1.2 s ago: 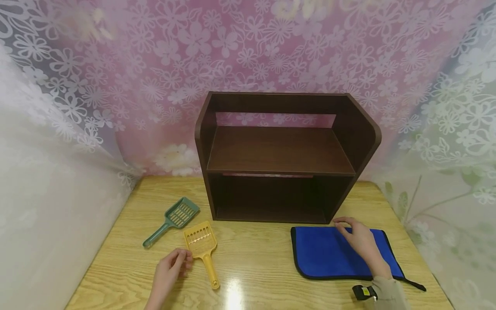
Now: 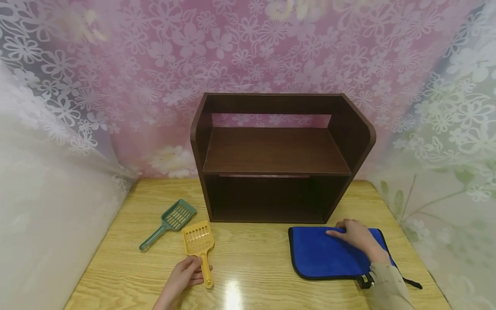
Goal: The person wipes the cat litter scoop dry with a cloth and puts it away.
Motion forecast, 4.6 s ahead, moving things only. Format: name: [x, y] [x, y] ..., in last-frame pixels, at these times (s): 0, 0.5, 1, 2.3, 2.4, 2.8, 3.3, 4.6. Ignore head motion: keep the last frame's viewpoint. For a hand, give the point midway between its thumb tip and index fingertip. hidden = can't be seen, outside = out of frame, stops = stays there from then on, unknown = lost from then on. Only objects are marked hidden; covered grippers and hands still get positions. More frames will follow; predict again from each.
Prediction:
yellow litter scoop: [199, 244] [199, 243] [198, 242] [211, 245] [213, 245] [218, 245] [228, 245] [264, 246]
blue cloth with black trim: [339, 253] [338, 253] [328, 250] [321, 243] [319, 244] [316, 245] [319, 255] [318, 236]
left hand: [209, 260] [208, 256] [202, 253] [204, 251] [207, 252] [214, 252] [225, 252] [262, 251]
right hand: [335, 233] [335, 231] [339, 228] [336, 220] [336, 221] [333, 220] [317, 224] [269, 229]

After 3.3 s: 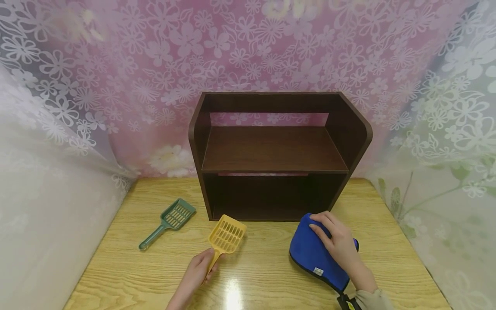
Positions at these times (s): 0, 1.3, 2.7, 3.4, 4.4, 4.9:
yellow litter scoop: [226, 239] [262, 238] [263, 234] [258, 230] stops
blue cloth with black trim: [317, 251] [315, 232] [308, 232] [303, 225] [287, 224] [288, 220]
left hand: [224, 250] [260, 249] [263, 243] [258, 239] [248, 243] [250, 241]
right hand: [315, 221] [268, 227] [269, 216] [264, 211] [260, 238] [268, 238]

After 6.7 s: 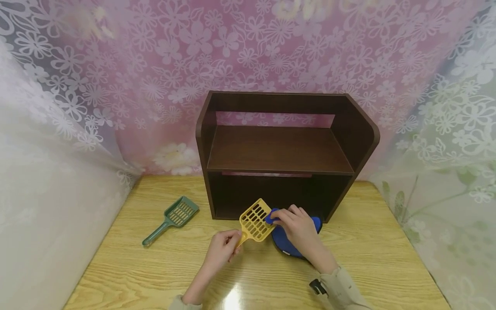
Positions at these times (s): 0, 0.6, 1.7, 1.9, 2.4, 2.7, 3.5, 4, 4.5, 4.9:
yellow litter scoop: [255, 225] [257, 217] [258, 214] [255, 212] [258, 213] [258, 214] [250, 205] [254, 207] [260, 214] [258, 220]
blue cloth with black trim: [289, 237] [286, 232] [271, 234] [271, 233] [274, 235] [273, 236] [261, 248] [264, 243] [272, 239] [277, 244]
left hand: [247, 239] [252, 231] [255, 228] [251, 229] [258, 231] [259, 231] [257, 223] [259, 225] [262, 233] [254, 235]
right hand: [279, 218] [299, 200] [288, 206] [286, 206] [290, 204] [289, 205] [273, 218] [282, 213] [293, 206] [290, 206]

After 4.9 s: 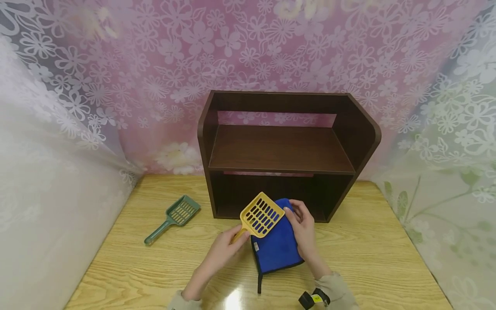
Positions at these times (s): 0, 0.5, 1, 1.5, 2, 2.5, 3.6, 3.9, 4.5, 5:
yellow litter scoop: [259, 219] [262, 226] [268, 236] [272, 251] [278, 256] [270, 246] [273, 245] [277, 246] [270, 242] [260, 232]
blue cloth with black trim: [278, 243] [284, 246] [289, 246] [290, 232] [277, 232] [279, 227] [273, 224] [265, 225] [271, 222] [286, 227]
left hand: [255, 234] [258, 236] [260, 249] [261, 258] [265, 261] [257, 251] [257, 249] [262, 250] [257, 246] [247, 240]
right hand: [292, 205] [289, 207] [290, 204] [284, 213] [274, 223] [278, 217] [272, 215] [269, 220] [276, 214] [283, 206]

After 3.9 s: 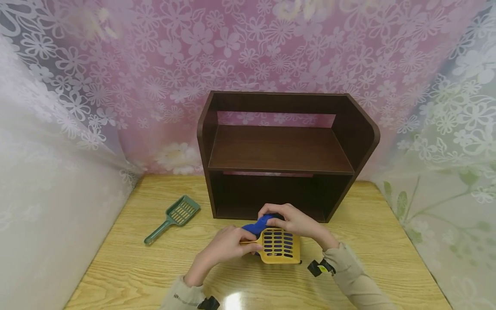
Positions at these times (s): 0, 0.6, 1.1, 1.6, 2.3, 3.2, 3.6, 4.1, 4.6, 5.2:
yellow litter scoop: [276, 245] [269, 241] [259, 232] [252, 220] [250, 219] [247, 190] [243, 159] [242, 139] stops
blue cloth with black trim: [264, 225] [270, 222] [285, 227] [286, 233] [289, 239] [297, 246] [298, 244] [295, 244] stops
left hand: [261, 250] [256, 245] [247, 239] [244, 233] [243, 232] [239, 207] [238, 175] [246, 150] [249, 148] [245, 146]
right hand: [269, 220] [276, 214] [283, 206] [283, 204] [284, 211] [295, 215] [293, 216] [290, 216] stops

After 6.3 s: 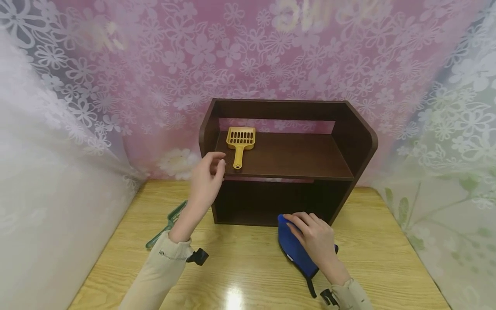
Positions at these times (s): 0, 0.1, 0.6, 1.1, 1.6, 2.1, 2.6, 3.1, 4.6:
green litter scoop: [174, 219] [174, 219] [174, 219] [174, 219] [178, 218] [182, 222] [208, 237] [239, 236] [253, 238]
blue cloth with black trim: [297, 247] [296, 247] [294, 246] [295, 247] [295, 248] [295, 249] [294, 250] [296, 248] [282, 219]
left hand: [229, 159] [219, 163] [175, 192] [164, 219] [174, 225] [180, 231] [204, 247] [235, 244] [255, 241]
right hand: [291, 219] [290, 220] [290, 220] [290, 221] [291, 222] [289, 224] [289, 225] [289, 222] [260, 231]

